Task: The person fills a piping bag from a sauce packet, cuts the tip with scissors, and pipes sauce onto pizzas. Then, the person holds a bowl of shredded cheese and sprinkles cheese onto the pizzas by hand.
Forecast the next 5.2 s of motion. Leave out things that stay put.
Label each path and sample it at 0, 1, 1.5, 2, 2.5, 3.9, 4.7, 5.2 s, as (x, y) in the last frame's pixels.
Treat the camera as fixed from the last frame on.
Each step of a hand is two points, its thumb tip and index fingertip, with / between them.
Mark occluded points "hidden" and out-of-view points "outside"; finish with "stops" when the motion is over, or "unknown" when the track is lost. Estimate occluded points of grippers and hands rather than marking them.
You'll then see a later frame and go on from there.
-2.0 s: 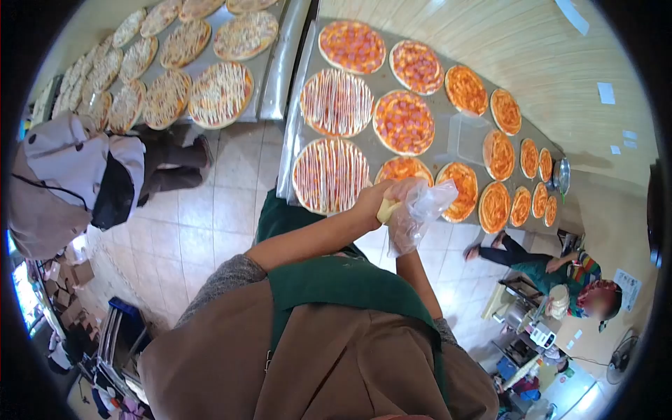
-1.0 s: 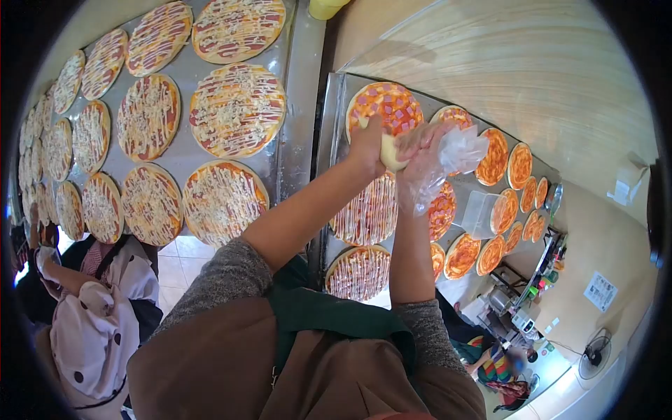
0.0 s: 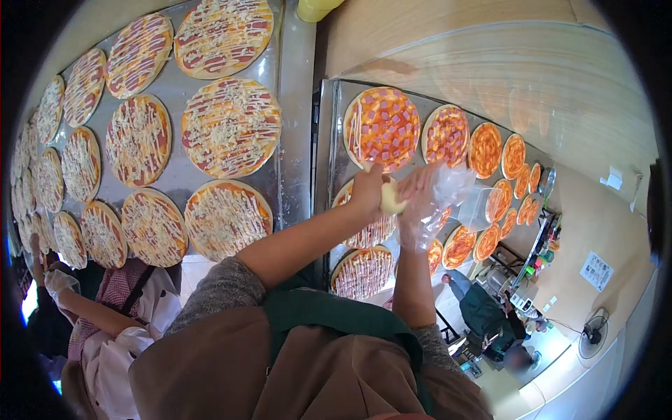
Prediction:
piping bag of pale sauce: (392, 198) (395, 206) (397, 206) (399, 204) (407, 193) (416, 201) (427, 156) (425, 185)
left hand: (380, 161)/(386, 170) (383, 164)/(391, 168) (386, 164)/(392, 173) (387, 167)/(396, 177) (395, 159)/(401, 167) (413, 168)/(414, 175) (421, 127)/(424, 135) (417, 154)/(419, 163)
right hand: (437, 169)/(426, 178) (431, 179)/(424, 175) (435, 178)/(427, 181) (432, 179)/(428, 178) (434, 175)/(434, 173) (450, 184)/(454, 173) (442, 152)/(453, 144) (442, 172)/(451, 165)

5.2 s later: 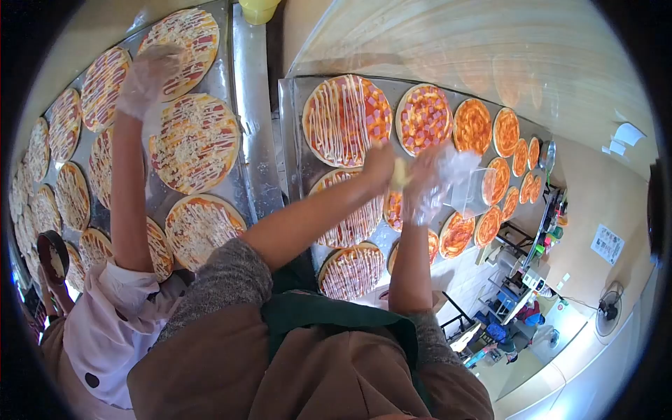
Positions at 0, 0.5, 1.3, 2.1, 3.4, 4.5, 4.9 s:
piping bag of pale sauce: (400, 174) (401, 186) (411, 125) (415, 164) (410, 163) (383, 121) (376, 193)
left hand: (388, 142)/(393, 151) (388, 151)/(392, 158) (397, 96)/(405, 107) (399, 138)/(403, 144) (387, 135)/(394, 143) (347, 90)/(366, 100) (355, 159)/(372, 168)
right hand: (414, 158)/(424, 149) (422, 169)/(432, 156) (434, 109)/(444, 104) (434, 147)/(441, 144) (433, 141)/(432, 141) (399, 104)/(403, 101) (397, 168)/(398, 169)

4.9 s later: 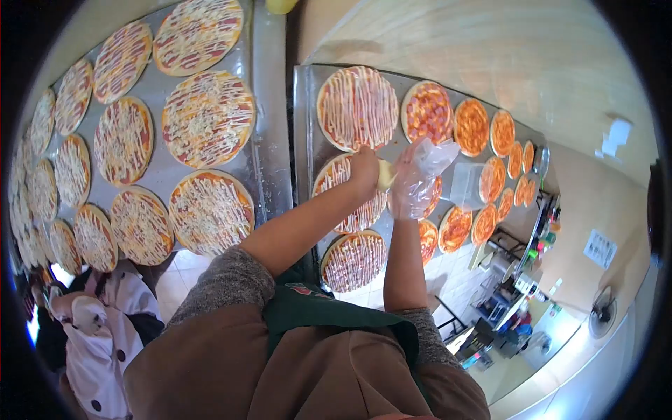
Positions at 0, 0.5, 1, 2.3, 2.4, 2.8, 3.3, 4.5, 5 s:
piping bag of pale sauce: (385, 174) (401, 295) (431, 358) (443, 239) (444, 235) (439, 231) (429, 223) (436, 220) (441, 212)
left hand: (365, 143)/(381, 153) (405, 263)/(418, 270) (436, 326)/(434, 329) (431, 212)/(436, 217) (432, 209)/(437, 214) (424, 199)/(436, 208) (417, 197)/(426, 199) (428, 201)/(432, 198) (433, 193)/(436, 191)
right hand: (407, 149)/(408, 150) (402, 296)/(401, 292) (446, 382)/(450, 373) (465, 239)/(454, 242) (461, 237)/(451, 239) (455, 231)/(444, 228) (442, 210)/(433, 217) (450, 206)/(442, 215) (454, 202)/(448, 208)

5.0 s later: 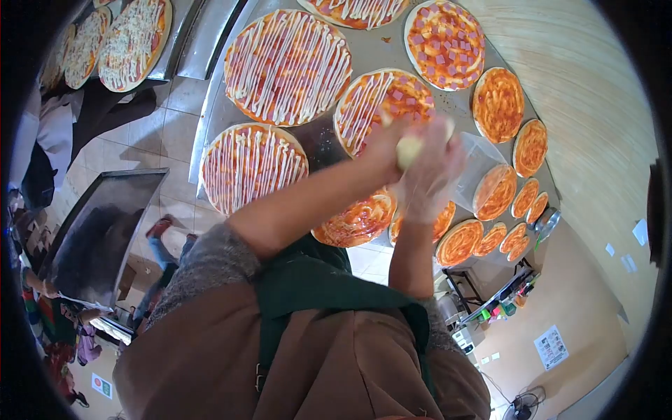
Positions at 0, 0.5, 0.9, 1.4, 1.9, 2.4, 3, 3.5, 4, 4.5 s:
piping bag of pale sauce: (411, 149) (426, 134) (431, 126) (428, 148) (421, 170) (414, 193) (435, 179) (419, 200) (426, 202) (431, 199)
left hand: (411, 121)/(418, 125) (422, 103)/(429, 112) (429, 97)/(435, 107) (422, 115)/(431, 122) (416, 141)/(426, 145) (415, 165)/(423, 168) (430, 144)/(433, 154) (416, 171)/(423, 178) (424, 169)/(427, 174) (429, 169)/(432, 172)
right hand: (439, 124)/(425, 139) (443, 121)/(440, 128) (456, 106)/(447, 115) (442, 133)/(451, 129) (447, 149)/(439, 157) (433, 173)/(435, 173) (478, 164)/(458, 169) (439, 180)/(438, 179) (456, 181)/(439, 192) (452, 180)/(454, 175)

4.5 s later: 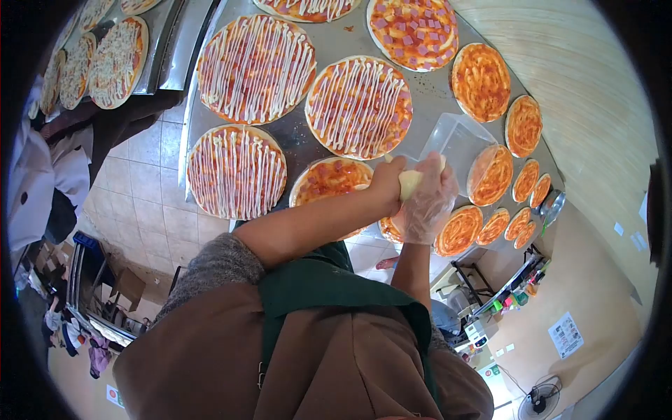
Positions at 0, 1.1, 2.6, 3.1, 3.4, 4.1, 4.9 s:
piping bag of pale sauce: (411, 183) (432, 158) (420, 30) (423, 43) (440, 14) (436, 50) (452, 30)
left hand: (407, 152)/(412, 156) (425, 135)/(431, 141) (414, 13)/(425, 19) (417, 16)/(428, 26) outside/(436, 7) (428, 28)/(437, 38) (440, 15)/(445, 24)
right hand: (426, 159)/(429, 154) (445, 135)/(450, 148) outside/(441, 15) (458, 6)/(439, 23) outside/(462, 5) (457, 22)/(459, 25) (475, 19)/(482, 19)

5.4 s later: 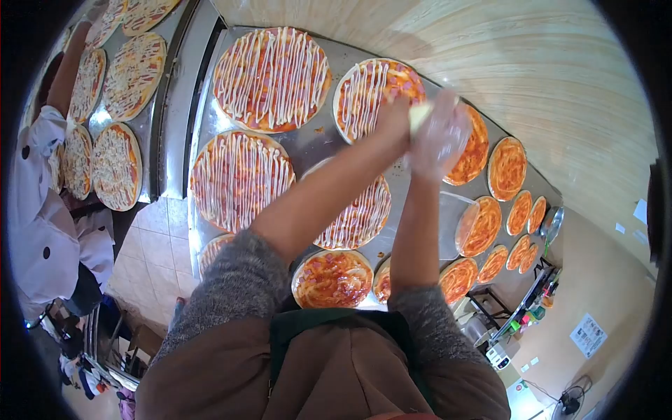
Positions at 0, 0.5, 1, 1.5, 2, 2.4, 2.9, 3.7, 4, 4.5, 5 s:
piping bag of pale sauce: (420, 115) (430, 100) (433, 91) (439, 95) (438, 114) (423, 173) (435, 164) (455, 103) (443, 163) (450, 156) (456, 146)
left hand: (407, 97)/(415, 103) (418, 81)/(421, 88) (415, 77)/(423, 86) (422, 79)/(431, 86) (427, 88)/(434, 97) (416, 138)/(425, 141) (423, 139)/(430, 145) (442, 93)/(447, 98) (431, 133)/(438, 139) (438, 135)/(443, 136) (445, 125)/(453, 128)
right hand: (435, 103)/(441, 106) (454, 87)/(453, 92) (447, 82)/(451, 91) (462, 79)/(450, 94) (471, 86)/(452, 102) (450, 134)/(437, 154) (463, 129)/(450, 146) (474, 96)/(473, 100) (461, 136)/(461, 151) (466, 132)/(468, 135) (484, 124)/(472, 139)

